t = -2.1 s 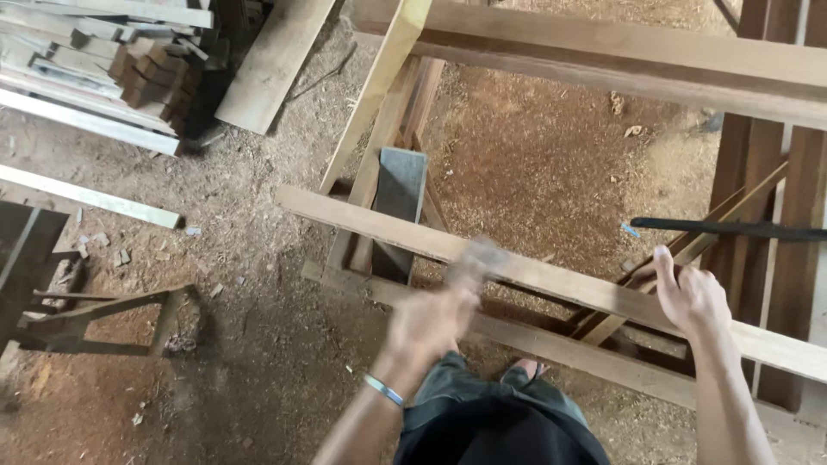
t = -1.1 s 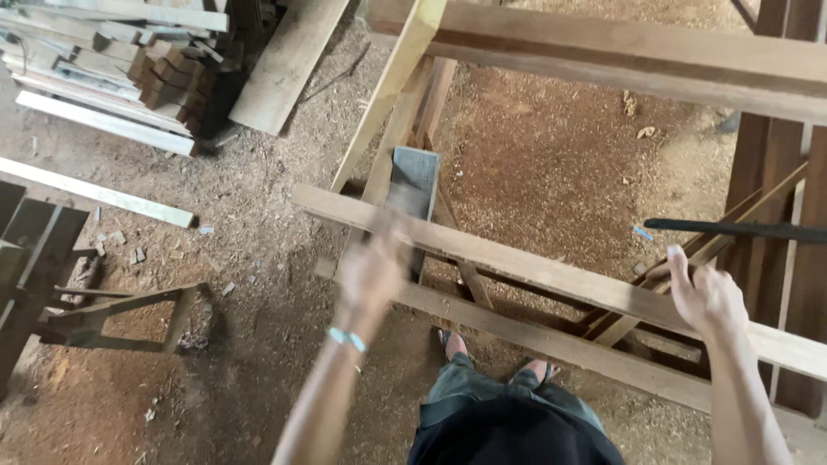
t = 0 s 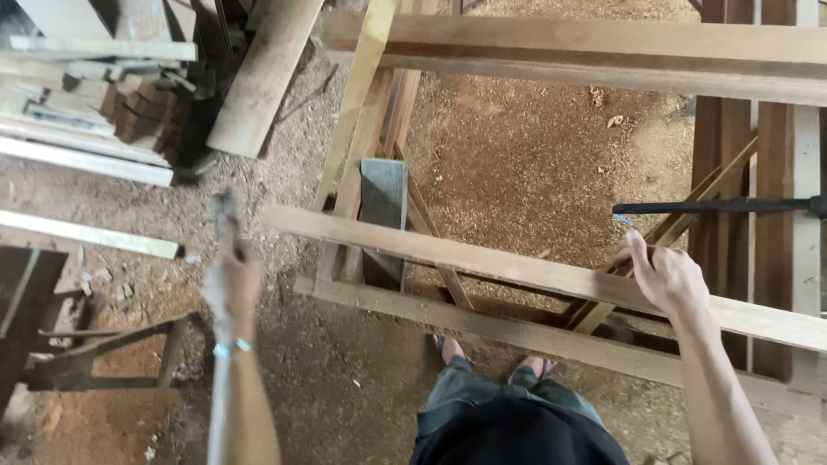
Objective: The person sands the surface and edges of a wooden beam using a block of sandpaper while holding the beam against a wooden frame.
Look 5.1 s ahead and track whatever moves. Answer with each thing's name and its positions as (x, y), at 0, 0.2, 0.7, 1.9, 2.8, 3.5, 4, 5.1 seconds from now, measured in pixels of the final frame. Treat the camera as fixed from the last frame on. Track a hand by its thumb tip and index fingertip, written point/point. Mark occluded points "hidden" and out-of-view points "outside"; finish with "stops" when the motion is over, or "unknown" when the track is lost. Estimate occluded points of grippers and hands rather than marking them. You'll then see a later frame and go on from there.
sandpaper block with handle: (226, 217) (450, 254) (224, 219) (558, 303) (580, 300) (725, 323) (778, 337) (672, 287)
long pale wooden beam: (556, 278) (550, 274) (553, 279) (542, 292) (542, 292) (549, 288) (547, 284) (526, 279)
left hand: (264, 247)/(242, 214) (423, 283)/(419, 252) (250, 248)/(235, 238) (531, 355)/(512, 356) (555, 406)/(558, 378) (495, 300)/(479, 254) (494, 298)/(479, 252) (496, 289)/(477, 251)
right hand: (633, 237)/(624, 262) (631, 234)/(647, 279) (628, 238)/(636, 274) (563, 325)/(548, 329) (563, 347)/(606, 308) (715, 369)/(732, 318) (770, 375)/(808, 353) (644, 329)/(677, 298)

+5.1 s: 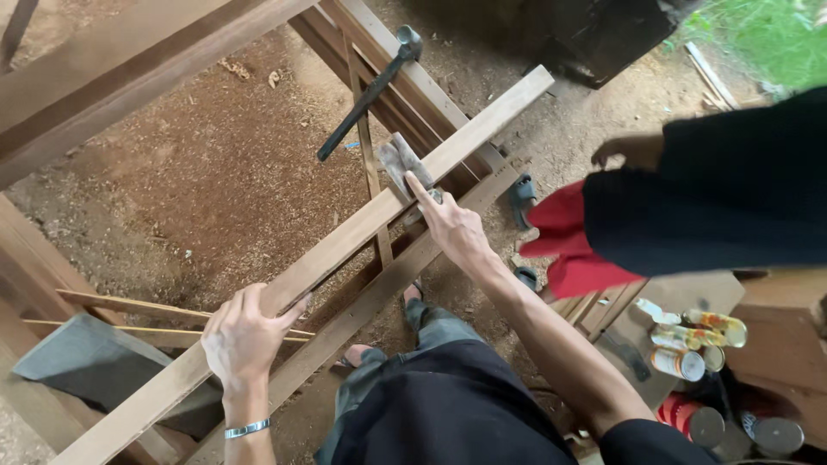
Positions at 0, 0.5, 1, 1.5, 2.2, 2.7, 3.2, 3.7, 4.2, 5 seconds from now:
sandpaper block with handle: (406, 169) (345, 254) (397, 183) (564, 96) (528, 140) (549, 89) (548, 79) (536, 102) (472, 120) (476, 124)
long pale wooden beam: (310, 269) (259, 312) (289, 295) (374, 244) (379, 225) (372, 233) (345, 252) (320, 251) (292, 255) (275, 287)
left hand: (307, 297)/(258, 288) (308, 306)/(262, 292) (311, 303)/(266, 287) (324, 305)/(279, 289) (288, 319)/(318, 303) (319, 294)/(276, 297) (309, 273)/(271, 294) (266, 253)/(249, 277) (247, 240)/(239, 282) (239, 255)/(242, 301)
right hand: (422, 210)/(414, 173) (377, 283)/(360, 248) (409, 219)/(404, 220) (556, 121)/(549, 112) (579, 141)/(530, 110) (558, 126)/(545, 90) (548, 123)/(538, 91) (542, 133)/(541, 120) (499, 145)/(492, 150) (490, 131)/(447, 110)

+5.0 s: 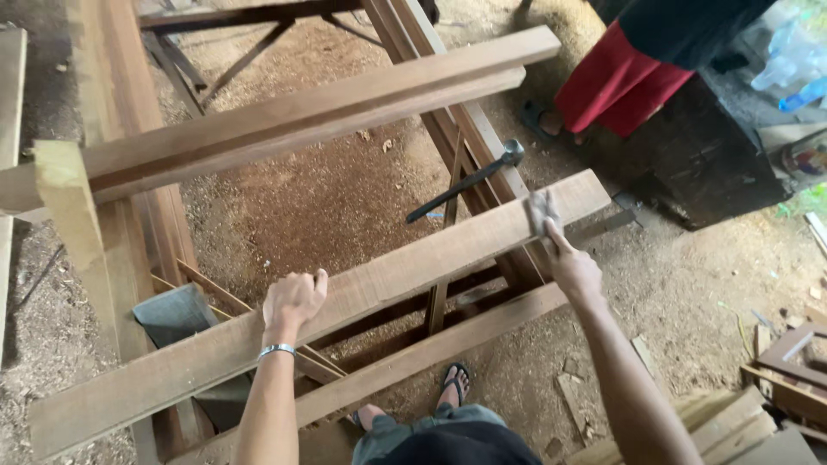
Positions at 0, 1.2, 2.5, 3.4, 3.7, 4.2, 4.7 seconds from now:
sandpaper block with handle: (543, 217) (554, 233) (508, 242) (561, 205) (563, 213) (617, 207) (523, 239)
long pale wooden beam: (339, 302) (362, 283) (360, 285) (393, 262) (400, 271) (412, 288) (420, 293)
left hand: (320, 268)/(309, 306) (381, 311)/(348, 254) (372, 317)/(345, 259) (375, 294)/(365, 272) (390, 295)/(359, 286) (397, 319)/(367, 314) (406, 322)/(371, 306)
right hand: (553, 226)/(520, 200) (546, 259)/(554, 236) (518, 260)/(502, 265) (568, 227)/(559, 250) (554, 240)/(556, 211) (619, 240)/(614, 216) (546, 265)/(531, 254)

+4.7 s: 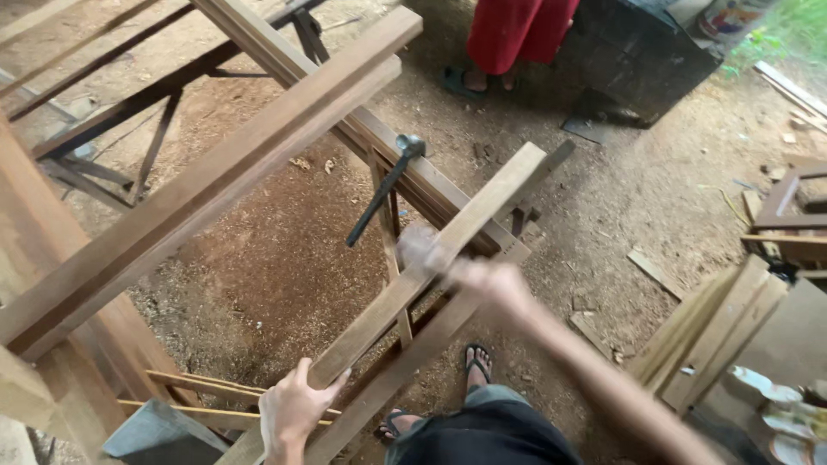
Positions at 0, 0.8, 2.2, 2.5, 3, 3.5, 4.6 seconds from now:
sandpaper block with handle: (426, 252) (575, 163) (528, 154) (529, 151) (529, 160) stops
long pale wooden beam: (355, 338) (373, 335) (347, 348) (350, 350) (350, 357) (344, 357) (339, 355)
right hand: (453, 271)/(444, 261) (583, 178)/(576, 166) (540, 174)/(534, 156) (540, 173)/(536, 160) (547, 167)/(539, 168) (545, 165)/(537, 161) (546, 177)/(539, 181)

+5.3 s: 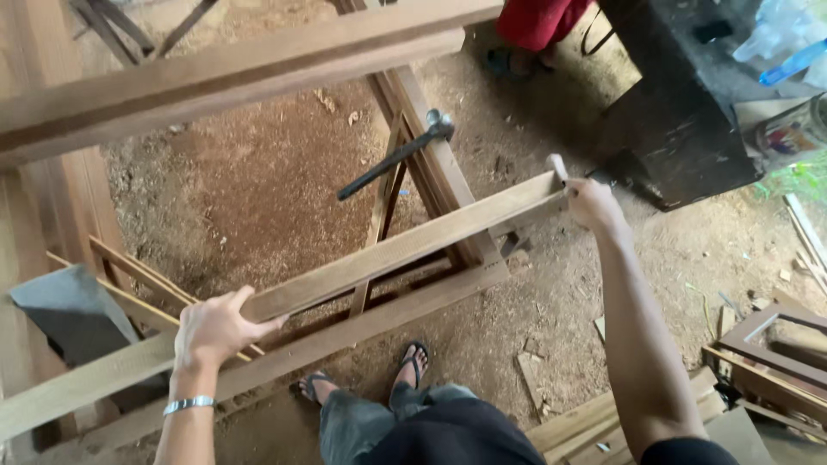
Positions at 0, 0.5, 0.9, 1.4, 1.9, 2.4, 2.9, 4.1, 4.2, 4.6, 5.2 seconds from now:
sandpaper block with handle: (561, 174) (571, 183) (558, 183) (563, 181) (565, 165) (573, 183) (570, 167) (571, 173) (573, 173) (593, 181) (579, 202)
long pale wooden beam: (300, 292) (301, 292) (302, 295) (303, 290) (303, 287) (305, 290) (303, 287) (302, 291) (299, 291) (362, 274) (393, 269)
left hand: (288, 318)/(255, 289) (287, 322)/(255, 298) (288, 321)/(256, 299) (290, 323)/(257, 293) (289, 321)/(254, 298) (290, 322)/(256, 291) (289, 319)/(254, 290) (292, 318)/(258, 294) (289, 314)/(256, 292) (307, 309)/(281, 287) (375, 282)/(361, 246)
right hand: (573, 193)/(565, 182) (581, 206)/(576, 198) (569, 208)/(562, 200) (563, 205)/(561, 195) (570, 193)/(563, 181) (579, 199)/(567, 197) (574, 197)/(570, 186) (578, 195)/(573, 182) (578, 206)/(572, 196) (599, 209)/(583, 202) (584, 233)/(581, 209)

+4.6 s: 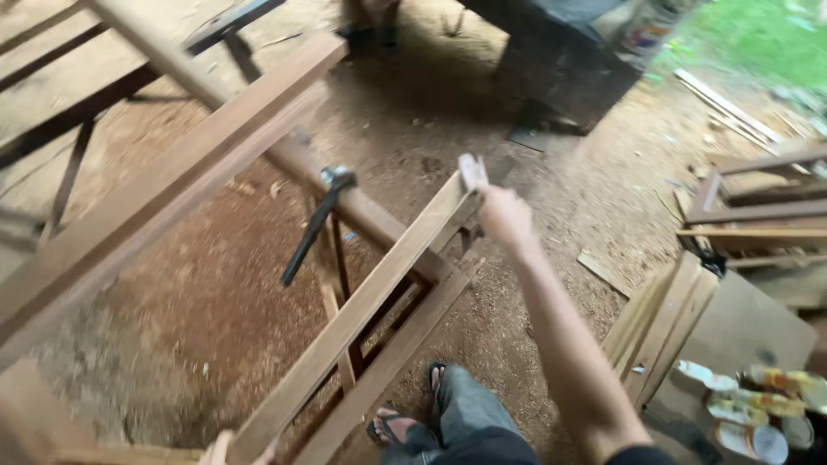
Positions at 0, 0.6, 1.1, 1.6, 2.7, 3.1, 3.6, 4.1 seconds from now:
sandpaper block with handle: (474, 176) (468, 204) (460, 197) (453, 193) (467, 197) (465, 194) (467, 199) (452, 192)
long pale wooden beam: (317, 362) (333, 352) (352, 331) (351, 335) (332, 344) (331, 348) (330, 346) (320, 355)
left hand: (275, 429)/(241, 420) (320, 375)/(291, 348) (436, 255)/(406, 243) (437, 265)/(406, 253) (435, 256)/(402, 244) stops
right hand: (491, 199)/(477, 196) (485, 229)/(474, 208) (488, 220)/(474, 208) (487, 216)/(470, 203) (507, 214)/(482, 202) (502, 215)/(476, 197) (503, 213)/(483, 204) (479, 196)/(481, 205)

